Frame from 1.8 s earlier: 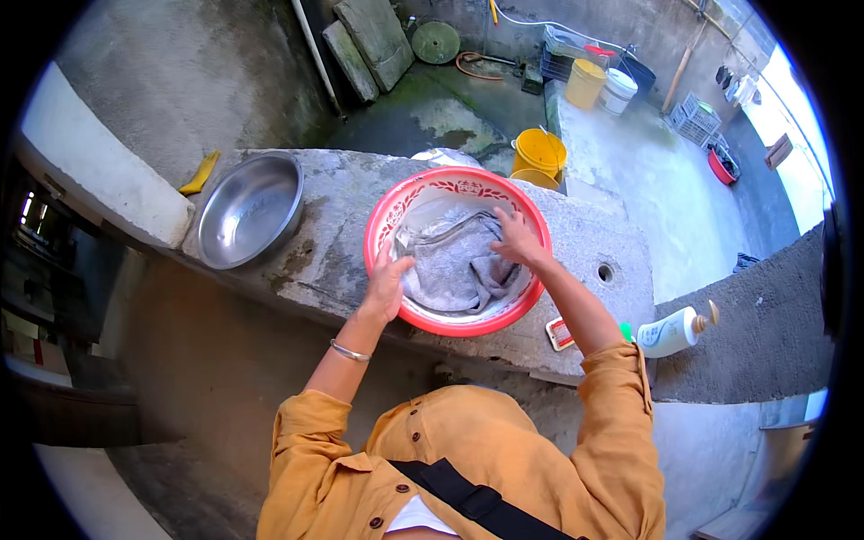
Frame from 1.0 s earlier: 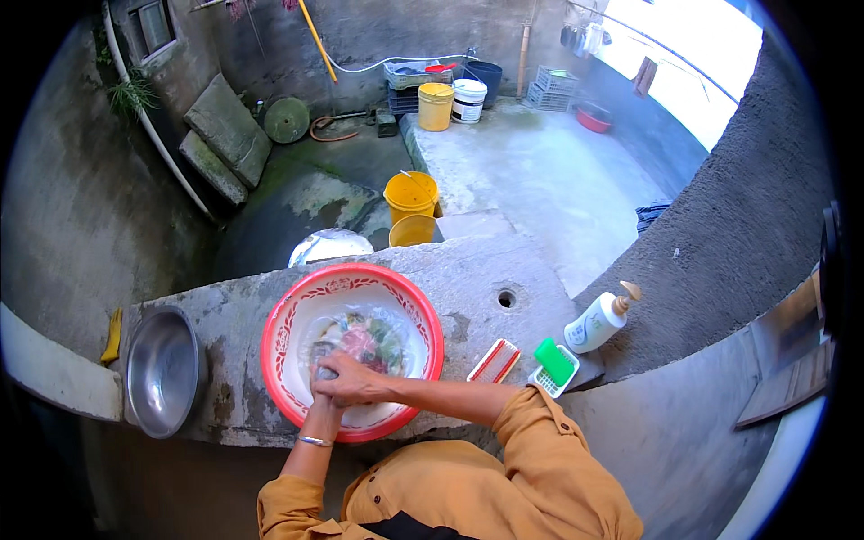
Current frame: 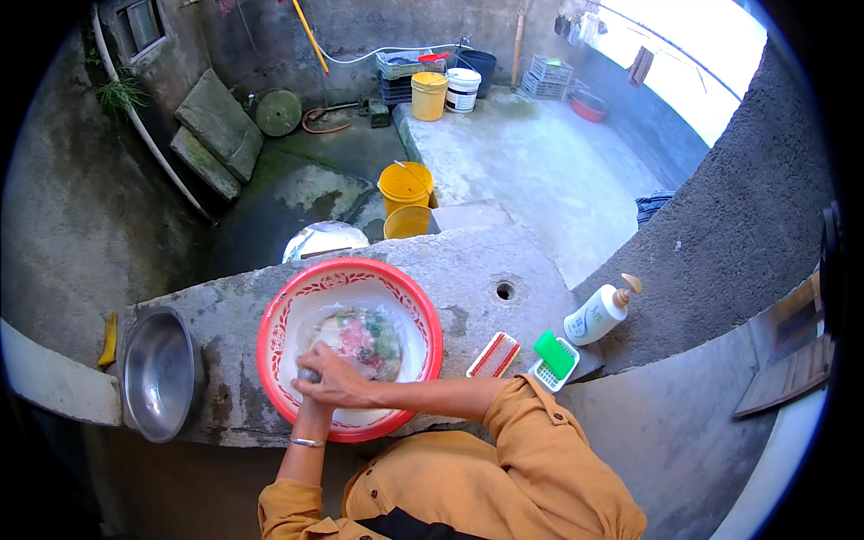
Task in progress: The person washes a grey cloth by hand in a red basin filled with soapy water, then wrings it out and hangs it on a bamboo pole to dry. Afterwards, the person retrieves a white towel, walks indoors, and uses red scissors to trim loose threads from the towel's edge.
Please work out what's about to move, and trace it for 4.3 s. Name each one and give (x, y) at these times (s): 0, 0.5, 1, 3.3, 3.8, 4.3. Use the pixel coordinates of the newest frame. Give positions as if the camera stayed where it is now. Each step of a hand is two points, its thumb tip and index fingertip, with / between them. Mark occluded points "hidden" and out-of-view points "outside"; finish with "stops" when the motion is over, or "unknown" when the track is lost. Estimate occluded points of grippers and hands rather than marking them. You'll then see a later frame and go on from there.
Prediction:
grey cloth: (311, 374) (338, 355) (319, 388) (337, 355) (340, 359) (334, 340)
left hand: (305, 351)/(335, 348) (309, 354)/(327, 345) (300, 358)/(326, 345) (328, 363)/(327, 354) (306, 371)/(304, 363) (279, 348)/(269, 338)
right hand: (298, 383)/(303, 369) (325, 320)/(337, 308) (307, 397)/(309, 387) (343, 345)/(347, 333) (366, 332)/(359, 319) (364, 272)/(363, 255)

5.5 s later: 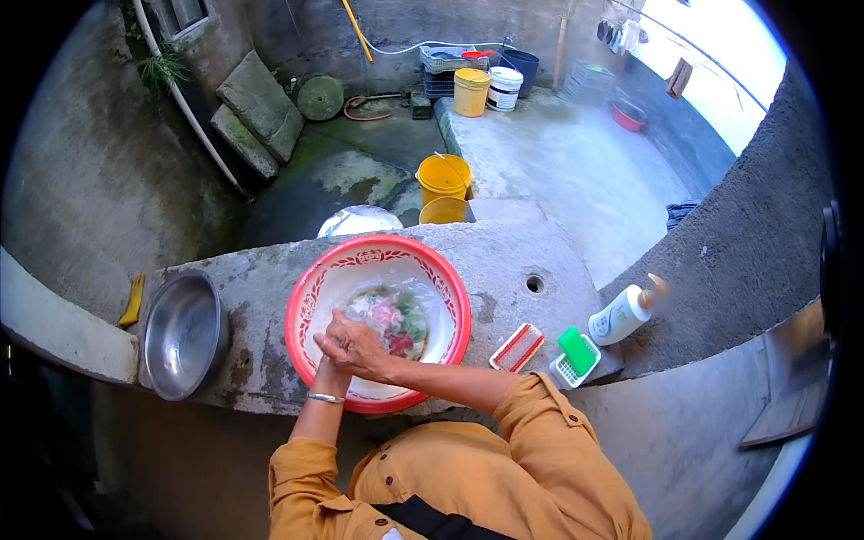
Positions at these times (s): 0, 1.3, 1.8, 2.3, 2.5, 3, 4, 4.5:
grey cloth: hidden (369, 325) (335, 342) (368, 324) (374, 334) (372, 335) (366, 338) (359, 335)
left hand: (339, 321)/(352, 328) (342, 312)/(359, 303) (330, 323)/(354, 320) (340, 314)/(359, 307) (327, 321)/(351, 327) (327, 318)/(352, 312) (356, 351)/(349, 340) (342, 352)/(327, 345)
right hand: (318, 353)/(329, 344) (355, 292)/(363, 289) (328, 346)/(331, 335) (360, 287)/(368, 287) (373, 302)/(384, 289) (323, 338)/(330, 338) (377, 341)/(362, 321) (392, 329)/(389, 318)

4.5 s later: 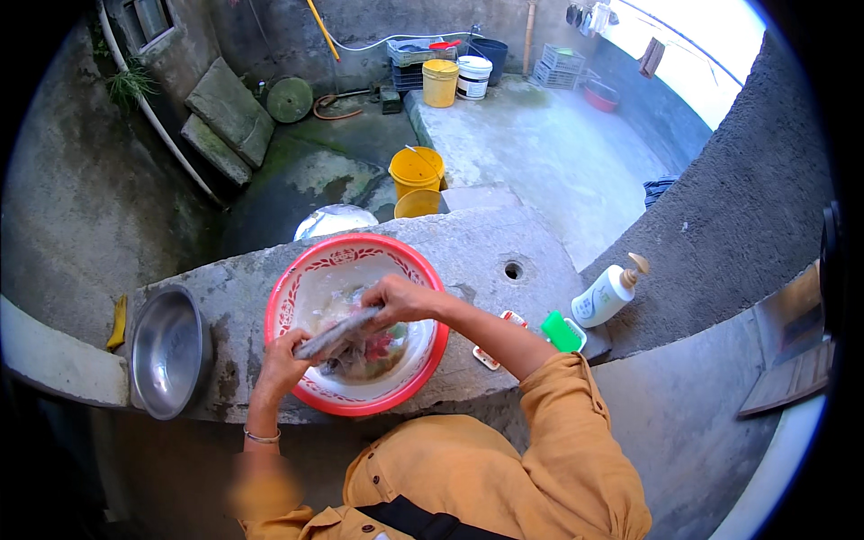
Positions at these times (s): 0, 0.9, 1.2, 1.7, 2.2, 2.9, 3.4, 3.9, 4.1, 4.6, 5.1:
grey cloth: (340, 337) (331, 301) (361, 331) (315, 289) (346, 326) (344, 323) (351, 365) (343, 351) (324, 348) (353, 330) (352, 339)
left hand: (325, 356)/(308, 350) (267, 314)/(257, 310) (351, 358)/(351, 355) (228, 275)/(235, 267) (324, 320)/(325, 317) (306, 321)/(316, 314) (348, 347)/(374, 342) (318, 326)/(345, 323) (299, 327)/(325, 317) (361, 336)/(363, 325) (341, 334)/(342, 325)
right hand: (372, 328)/(369, 318) (354, 247)/(351, 240) (378, 351)/(378, 344) (339, 219)/(340, 213) (357, 311)/(360, 301) (340, 300)/(345, 300) (345, 424)/(347, 425) (350, 303)/(354, 302) (366, 289)/(351, 315) (335, 304)/(330, 292) (330, 302)/(332, 299)

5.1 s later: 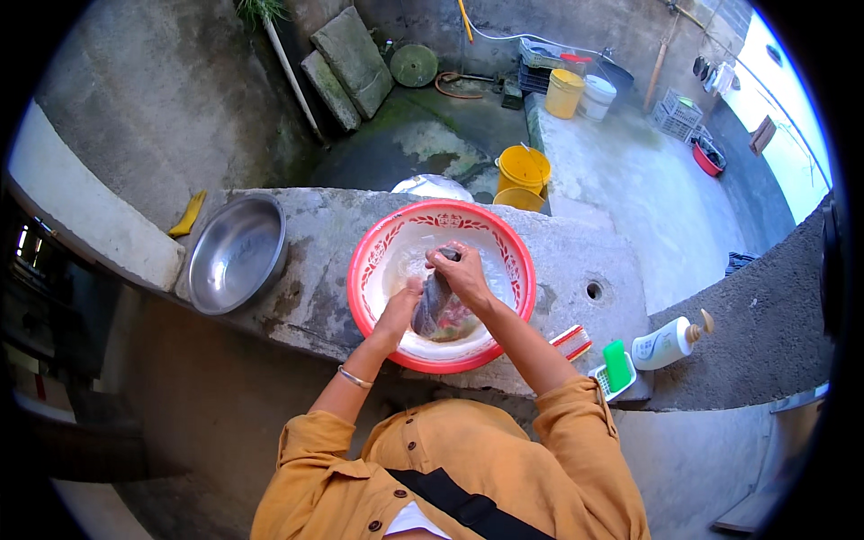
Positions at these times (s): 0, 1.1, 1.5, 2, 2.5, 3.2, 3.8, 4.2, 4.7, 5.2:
grey cloth: (433, 297) (442, 291) (442, 307) hidden hidden hidden outside outside (657, 537) (697, 525)
left hand: (425, 290)/(426, 283) (454, 280)/(460, 276) (478, 342)/(472, 341) (482, 321)/(483, 319) (473, 325)/(477, 323) (533, 498)/(530, 494) outside outside (669, 537)/(668, 534) (709, 526)/(709, 521)
right hand: (428, 255)/(429, 254) (435, 240)/(430, 255) (396, 295)/(419, 309) (392, 285)/(411, 292) (379, 270)/(395, 281) (549, 463)/(542, 469) outside outside (649, 536)/outside (697, 531)/(694, 530)

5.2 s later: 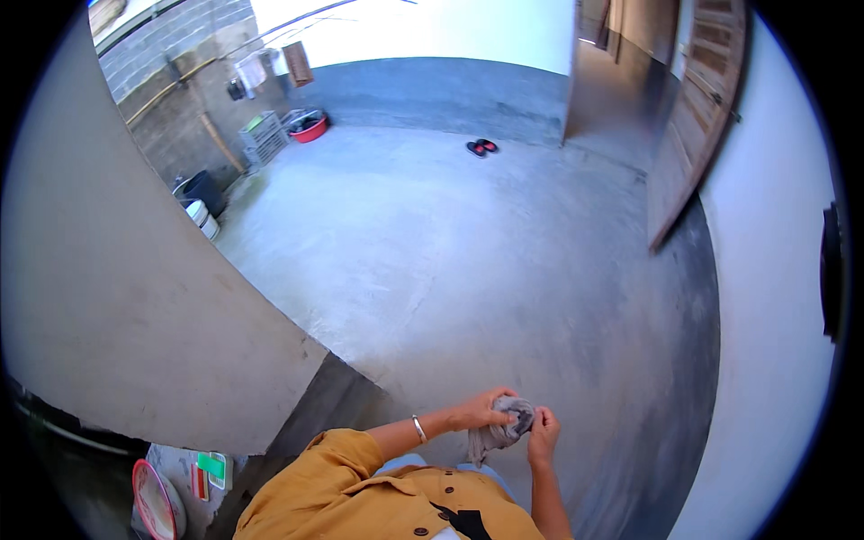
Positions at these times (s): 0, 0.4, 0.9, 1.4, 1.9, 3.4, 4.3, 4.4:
grey cloth: (502, 425) (487, 330) (437, 228) (419, 177) (359, 162) (275, 115) (266, 138) (265, 138)
left hand: (513, 415)/(517, 401) (487, 312)/(490, 301) (415, 226)/(414, 225) (383, 190)/(379, 195) (356, 168)/(354, 167) (256, 129)/(255, 130) (251, 151)/(251, 152) (249, 150)/(249, 152)
right hand: (537, 409)/(530, 413) (497, 321)/(493, 326) (464, 201)/(459, 204) (417, 181)/(417, 180) (354, 144)/(356, 146) (286, 98)/(286, 97) (276, 121)/(281, 124) (276, 121)/(280, 123)

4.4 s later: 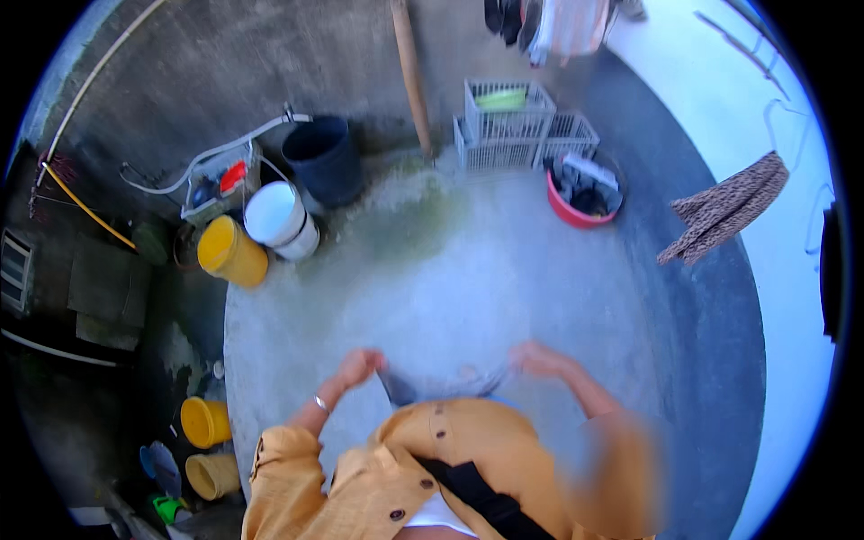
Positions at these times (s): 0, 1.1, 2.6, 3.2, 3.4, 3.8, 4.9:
grey cloth: (443, 385) (402, 84) outside outside outside outside outside
left hand: (381, 360)/(382, 361) (346, 70)/(344, 68) outside outside outside outside outside
right hand: (517, 350)/(519, 351) (467, 54)/(470, 57) outside outside outside outside outside

